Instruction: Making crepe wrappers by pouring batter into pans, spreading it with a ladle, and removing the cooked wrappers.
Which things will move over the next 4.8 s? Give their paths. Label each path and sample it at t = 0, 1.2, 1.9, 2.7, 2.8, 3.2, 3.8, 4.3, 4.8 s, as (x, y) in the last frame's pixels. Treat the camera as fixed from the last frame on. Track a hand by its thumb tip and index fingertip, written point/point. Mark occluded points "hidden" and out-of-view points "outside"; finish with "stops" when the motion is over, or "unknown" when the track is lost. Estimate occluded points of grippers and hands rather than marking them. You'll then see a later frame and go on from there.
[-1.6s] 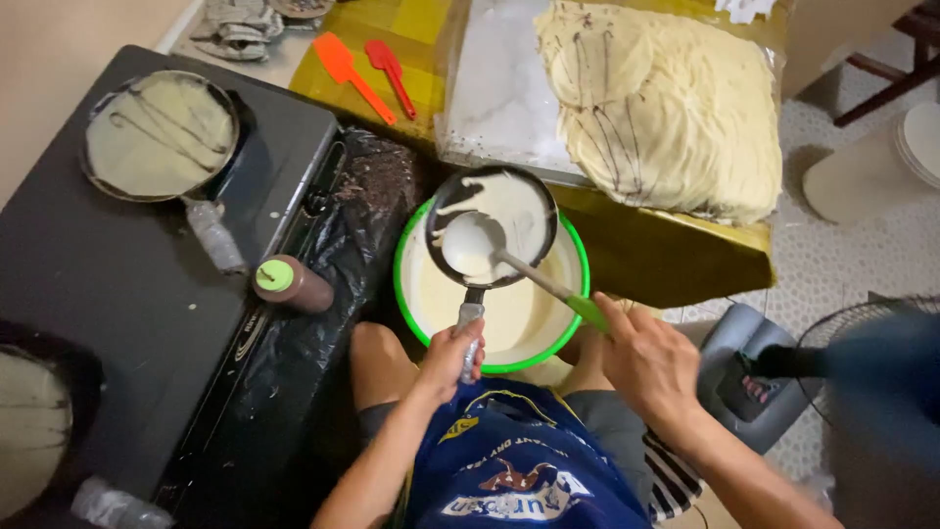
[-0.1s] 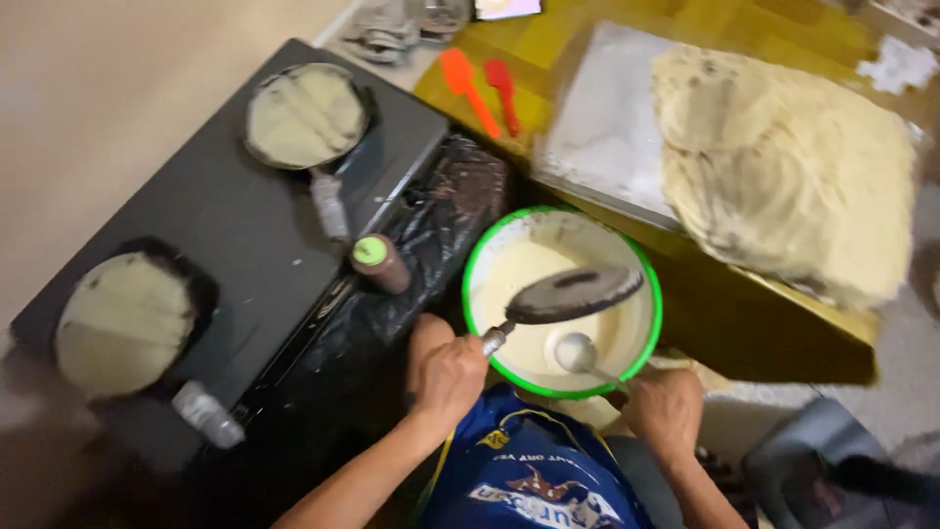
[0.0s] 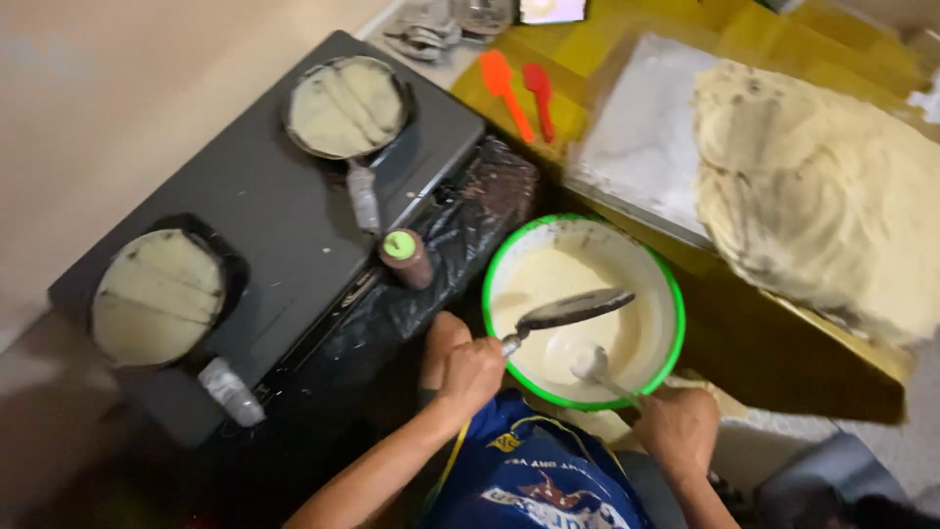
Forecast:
small black frying pan with wrapped handle: (576, 309) (480, 153) (347, 110) stops
small black frying pan with wrapped handle: (347, 107) (409, 26) (665, 232) (774, 118) (777, 110) (679, 74) (375, 210) (395, 286) (577, 327)
chocolate squeeze bottle with green cap: (407, 259) (407, 259) (407, 259) (407, 259) (407, 259) (407, 259) (454, 256) (502, 253) (615, 389)
thin crepe wrapper with chocolate stripes: (347, 107) (410, 29) (662, 235) (721, 171) (729, 163) (757, 133) stops
thin crepe wrapper with chocolate stripes: hidden (479, 153) (347, 110) stops
left hand: (492, 349)/(492, 354) (461, 262)/(459, 291) (347, 194)/(364, 210) unknown
right hand: (625, 411)/(655, 419) (459, 135)/(449, 141) (698, 354)/(674, 330) (820, 205)/(826, 169) (830, 195)/(833, 156) (800, 150)/(778, 108) (464, 290)/(460, 309) (482, 268)/(508, 223) (602, 412)/(631, 359)

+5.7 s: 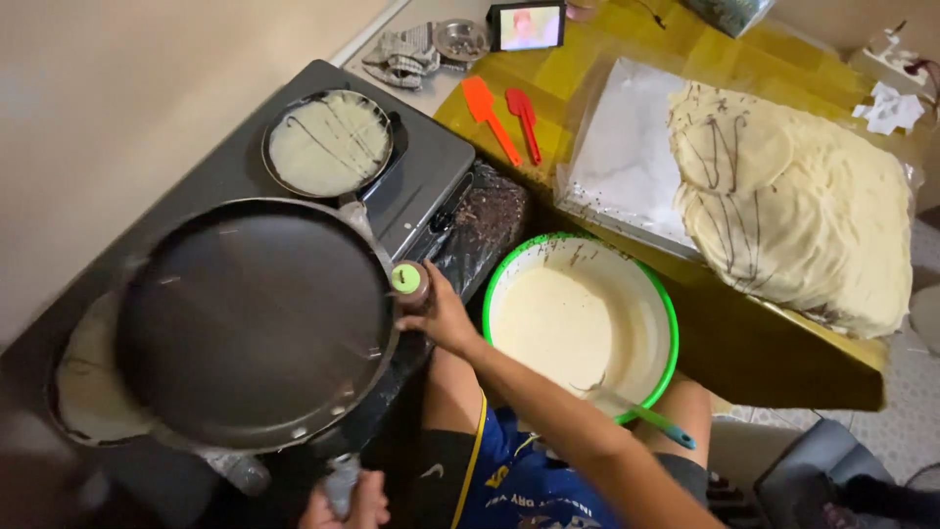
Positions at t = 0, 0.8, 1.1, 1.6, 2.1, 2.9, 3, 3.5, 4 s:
small black frying pan with wrapped handle: (256, 323) (542, 305) (557, 306) (531, 287) (560, 266) (615, 329) (612, 329) (588, 303) (594, 316)
metal ladle with green handle: (634, 410) (661, 363) (653, 356) (646, 301) (643, 328) (706, 331) (695, 338) (697, 348) (645, 402)
left hand: (375, 470)/(370, 475) (504, 377)/(478, 376) (522, 369)/(504, 384) (506, 357)/(500, 383) (558, 376)/(554, 395) (565, 405)/(552, 418) (562, 404)/(549, 420) (553, 383)/(538, 402) (533, 377)/(511, 386)
right hand: (406, 324)/(429, 263) (713, 396)/(711, 392) (716, 408)/(713, 377) (710, 361)/(703, 335) (726, 404)/(713, 372) (753, 402)/(760, 371) (757, 407)/(759, 374) (751, 423)/(760, 393) (686, 423)/(677, 430)

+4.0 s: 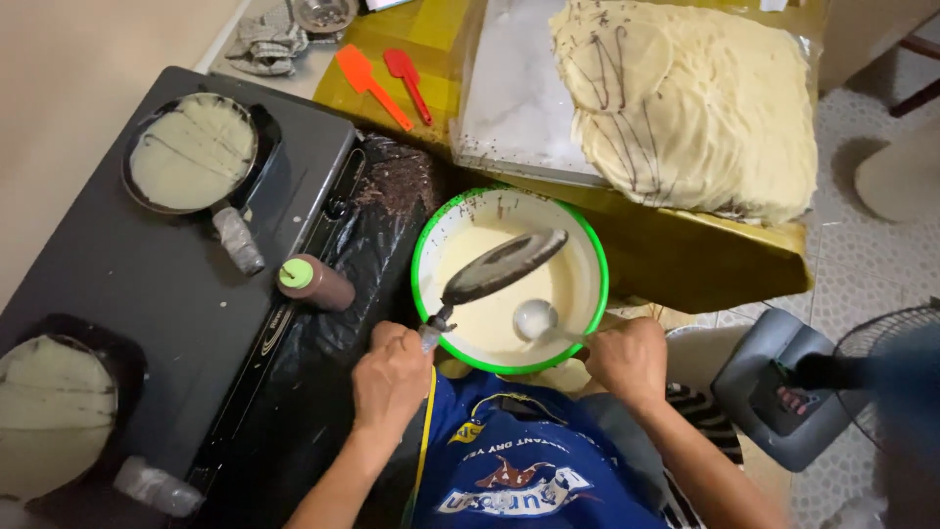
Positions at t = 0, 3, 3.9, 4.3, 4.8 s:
small black frying pan with wrapped handle: (505, 266) (52, 419) stops
small black frying pan with wrapped handle: (44, 417) (607, 35) (203, 367) (341, 304) (532, 298)
chocolate squeeze bottle with green cap: (317, 282) (317, 282) (309, 290) (402, 270) (560, 348)
thin crepe wrapper with chocolate stripes: (44, 417) (609, 99) (613, 74) stops
left hand: (434, 340)/(413, 353) (383, 385)/(360, 390) (298, 475)/(301, 485) (357, 437)/(363, 449) (492, 398)/(493, 413)
right hand: (604, 347)/(599, 356) (689, 97)/(674, 64) (315, 334)/(335, 258) (383, 269)/(416, 231) (560, 370)/(550, 365)

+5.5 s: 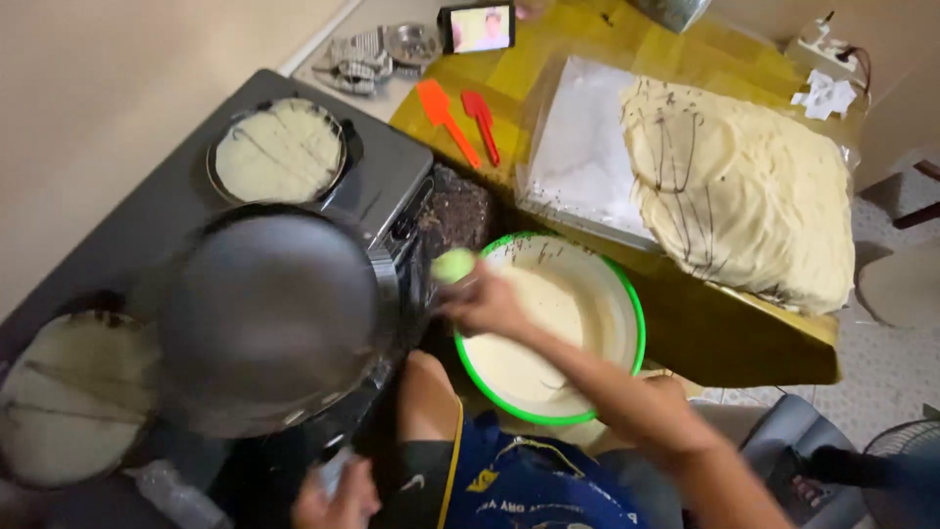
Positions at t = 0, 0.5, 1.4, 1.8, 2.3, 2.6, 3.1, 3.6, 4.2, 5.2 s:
small black frying pan with wrapped handle: (269, 319) (408, 315) (537, 311) (516, 288) (535, 275) (583, 304) (600, 329) (580, 330) (573, 318) (521, 297)
metal ladle with green handle: (612, 403) (612, 403) (633, 355) (618, 312) (633, 320) (625, 326) (651, 329) (658, 322) (604, 397) hidden
chocolate squeeze bottle with green cap: (455, 282) (425, 291) (374, 305) stops
left hand: (358, 460)/(361, 483) (435, 457)/(415, 452) (490, 371)/(479, 391) (478, 351)/(475, 382) (525, 385)/(531, 404) (542, 366)/(538, 396) (542, 398)/(524, 418) (525, 400)/(514, 419) (496, 389)/(481, 404) (502, 397)/(491, 421)
right hand: (434, 311)/(452, 274) (534, 368)/(542, 356) (687, 398)/(683, 373) (682, 371)/(674, 336) (713, 385)/(696, 350) (684, 387)/(681, 351) (690, 386)/(691, 360) (709, 381)/(704, 352) (619, 438)/(623, 424) (293, 248)/(307, 249)

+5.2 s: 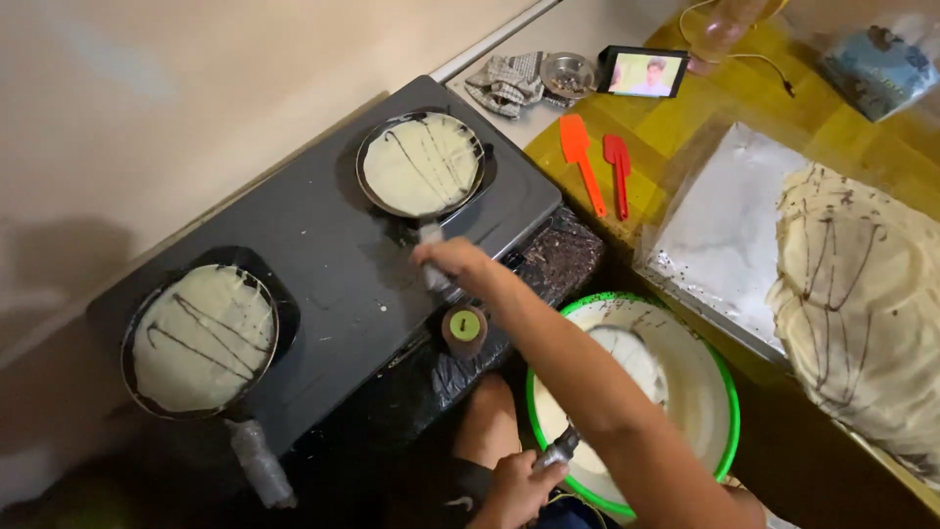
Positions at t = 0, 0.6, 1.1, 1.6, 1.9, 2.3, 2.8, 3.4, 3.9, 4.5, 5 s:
small black frying pan with wrapped handle: (421, 165) (708, 220) (912, 271) (887, 243) (716, 221) (389, 295) (472, 360) (668, 450) (475, 325) (477, 345) (620, 396)
small black frying pan with wrapped handle: (617, 375) (431, 166) stops
metal ladle with green handle: hidden (673, 504) (673, 504) (673, 504) (673, 504) (673, 504) (673, 504) (673, 504) (673, 504) (673, 504) (712, 476)
chocolate squeeze bottle with green cap: (466, 331) (466, 331) (466, 331) (466, 331) (466, 331) (466, 331) (596, 352) (752, 523) (657, 381) (543, 353) (463, 334)
thin crepe wrapper with chocolate stripes: (421, 165) (704, 220) (910, 271) (872, 270) (850, 270) stops
left hand: (564, 465)/(545, 484) (430, 244)/(436, 265) (374, 265)/(361, 280) (442, 387)/(426, 379) (630, 434)/(615, 384) (445, 462)/(434, 445) (459, 501)/(447, 528) (595, 523)/outside (465, 480)/(462, 494) (466, 508)/(451, 505) (550, 461)/(516, 458)
right hand: (413, 264)/(423, 264) (730, 345)/(732, 354) (850, 422)/(867, 405) (916, 367)/outside (745, 377)/(701, 395) (506, 375)/(515, 360) (569, 360)/(609, 315) outside/(760, 506) (627, 401)/(651, 375) (596, 428)/(602, 411) (756, 528)/(755, 523)

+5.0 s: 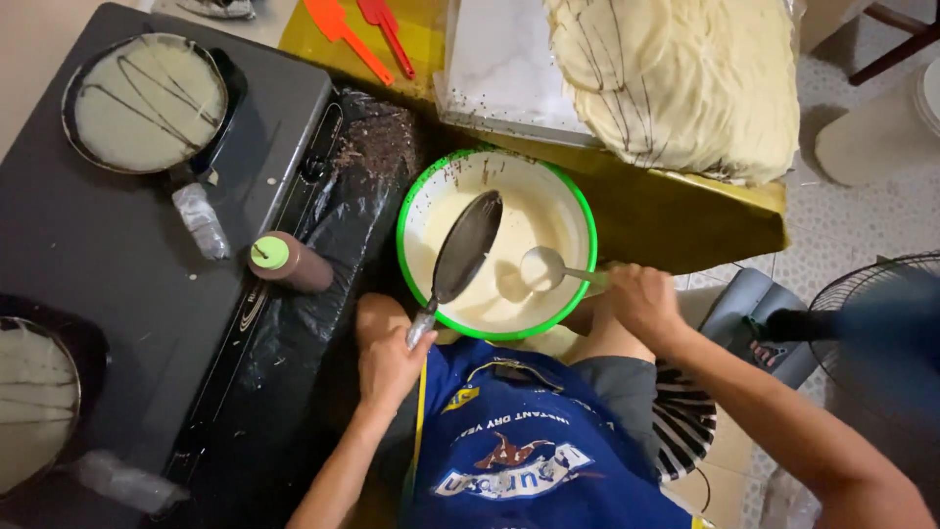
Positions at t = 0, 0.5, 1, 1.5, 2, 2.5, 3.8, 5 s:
small black frying pan with wrapped handle: (467, 245) (477, 232) (454, 224) (489, 212) (516, 245) (524, 237) (448, 229) hidden
metal ladle with green handle: (580, 273) (545, 260) (537, 209) (527, 248) (564, 236) (575, 232) (556, 316) (570, 260)
left hand: (433, 332)/(409, 347) (443, 304)/(438, 329) (430, 312)/(446, 339) (481, 315)/(479, 337) (476, 322)/(462, 345) (477, 340)/(471, 353) (436, 345)/(446, 365) (445, 187)/(426, 185)
right hand: (625, 293)/(623, 290) (623, 308)/(612, 275) (621, 270)/(604, 231) (614, 300)/(601, 263) (623, 296)/(621, 267) (643, 294)/(649, 263) (577, 322)/(571, 299) (635, 49)/(640, 47)

